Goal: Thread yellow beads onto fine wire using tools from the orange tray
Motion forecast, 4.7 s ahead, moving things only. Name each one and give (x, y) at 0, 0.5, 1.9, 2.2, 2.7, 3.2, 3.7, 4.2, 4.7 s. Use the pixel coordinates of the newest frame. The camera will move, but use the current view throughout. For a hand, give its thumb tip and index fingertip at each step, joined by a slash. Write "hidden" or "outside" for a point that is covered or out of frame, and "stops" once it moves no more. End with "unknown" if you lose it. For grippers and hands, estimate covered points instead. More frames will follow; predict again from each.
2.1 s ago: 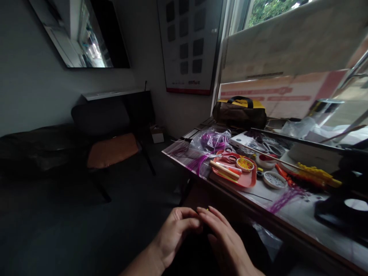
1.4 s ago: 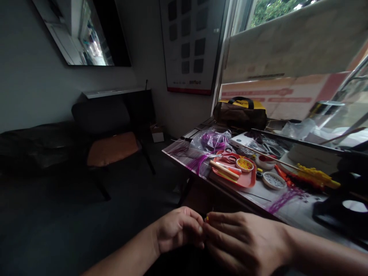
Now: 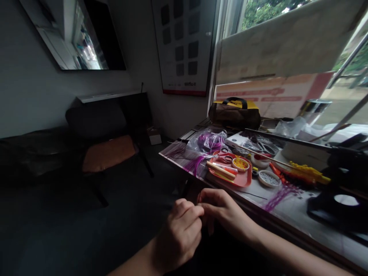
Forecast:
fine wire with yellow beads: (200, 202) (200, 210) (199, 211) (202, 210) (203, 203) (210, 209) (203, 202) hidden hidden
left hand: (195, 223)/(205, 230) (200, 217)/(198, 217) (200, 215)/(198, 216) (201, 219)/(198, 216) (198, 222)/(208, 225) (202, 219)/(200, 216) (200, 224)/(211, 229) (204, 219)/(202, 219) (201, 217)/(204, 224)
right hand: (195, 203)/(200, 209) (209, 226)/(199, 226) (210, 225)/(197, 225) (213, 229)/(199, 225) (199, 204)/(202, 208) (218, 232)/(203, 228) (198, 201)/(202, 209) (214, 223)/(203, 227) (204, 207)/(202, 213)

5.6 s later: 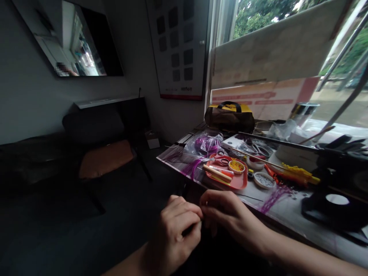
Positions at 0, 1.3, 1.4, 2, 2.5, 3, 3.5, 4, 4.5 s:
fine wire with yellow beads: (205, 204) (200, 213) (197, 220) (201, 217) (193, 225) (199, 244) (196, 255) stops
left hand: (197, 219)/(203, 230) (197, 225)/(201, 234) (197, 227)/(196, 229) (194, 232)/(205, 241) (188, 227)/(196, 235) (188, 245)/(195, 240) (189, 252)/(194, 260) (189, 251)/(195, 260) (189, 251)/(194, 264)
right hand: (197, 206)/(202, 213) (200, 216)/(199, 220) (206, 231)/(198, 233) (195, 214)/(199, 225) (199, 224)/(194, 234) (200, 243)/(204, 249) (197, 256)/(201, 263) stops

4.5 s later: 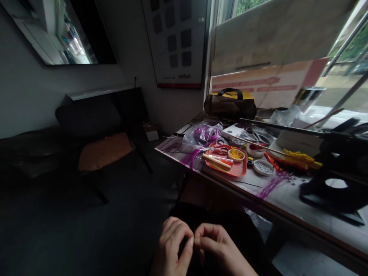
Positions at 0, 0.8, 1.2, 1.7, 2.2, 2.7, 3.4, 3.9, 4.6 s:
fine wire with yellow beads: (194, 238) (193, 238) (194, 232) (193, 236) (197, 230) (198, 227) (196, 232) (194, 230) (198, 227)
left hand: (188, 235)/(192, 247) (186, 236)/(191, 247) (190, 232)/(193, 238) (187, 235)/(191, 244) (194, 224)/(196, 227) (195, 231)/(193, 233) (196, 231)/(194, 228) (193, 225)/(194, 227) (196, 225)/(197, 229)
right hand: (193, 240)/(197, 246) (191, 239)/(197, 245) (193, 234)/(198, 242) (191, 235)/(198, 244) (192, 231)/(194, 240) (199, 228)/(198, 234) (198, 234)/(197, 242) (196, 231)/(197, 240) (199, 231)/(197, 236)

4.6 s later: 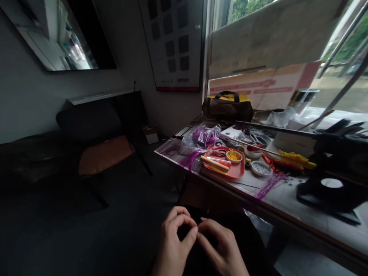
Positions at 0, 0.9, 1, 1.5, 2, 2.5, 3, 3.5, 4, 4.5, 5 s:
fine wire with yellow beads: (197, 229) (197, 228) (197, 226) (196, 228) (194, 233) (193, 234) (193, 236) (195, 233) (194, 233) (196, 232) (198, 227)
left hand: (195, 227)/(196, 231) (197, 235)/(194, 229) (198, 235)/(194, 231) (196, 236)/(193, 231) (191, 235)/(191, 233) (191, 234)/(193, 224) (194, 230)/(191, 237) (190, 229)/(193, 239) (189, 231)/(193, 243) (190, 229)/(195, 240) (197, 237)/(199, 235)
right hand: (198, 233)/(196, 238) (201, 231)/(198, 233) (201, 229)/(199, 234) (201, 232)/(199, 238) (199, 235)/(197, 245) (199, 237)/(197, 247) (197, 242)/(195, 250) (193, 235)/(198, 242) (194, 233)/(191, 242) (194, 232)/(194, 244) (198, 227)/(199, 239)

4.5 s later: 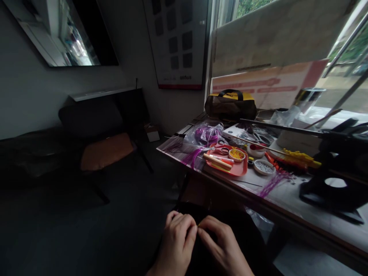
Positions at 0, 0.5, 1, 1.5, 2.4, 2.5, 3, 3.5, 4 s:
fine wire with yellow beads: (198, 227) (201, 222) (203, 227) (201, 226) (201, 230) (200, 231) (203, 230) (197, 232) (199, 235)
left hand: (192, 224)/(197, 234) (199, 232)/(201, 231) (207, 245)/(206, 257) (188, 233)/(194, 236) (199, 220)/(198, 235) (200, 220)/(196, 235) (196, 227)/(203, 240) (197, 221)/(194, 236) (192, 232)/(201, 243)
right hand: (197, 227)/(196, 239) (201, 222)/(202, 234) (203, 231)/(201, 238) (205, 228)/(200, 229) (203, 233)/(200, 235) (204, 233)/(200, 234) (202, 233)/(205, 238) (201, 235)/(198, 237) (198, 238)/(202, 242)

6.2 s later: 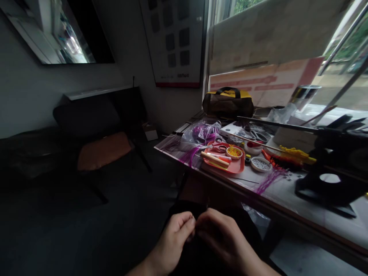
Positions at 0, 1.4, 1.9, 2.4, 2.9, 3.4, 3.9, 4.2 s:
fine wire with yellow beads: (195, 225) (204, 232) (198, 229) (196, 230) (197, 231) (199, 232) (196, 228) (196, 229)
left hand: (195, 219)/(193, 235) (197, 223)/(196, 243) (196, 220)/(194, 238) (196, 220)/(193, 238) (198, 222)/(194, 237) (197, 225)/(193, 238) (196, 225)/(195, 237) (191, 229)/(196, 238)

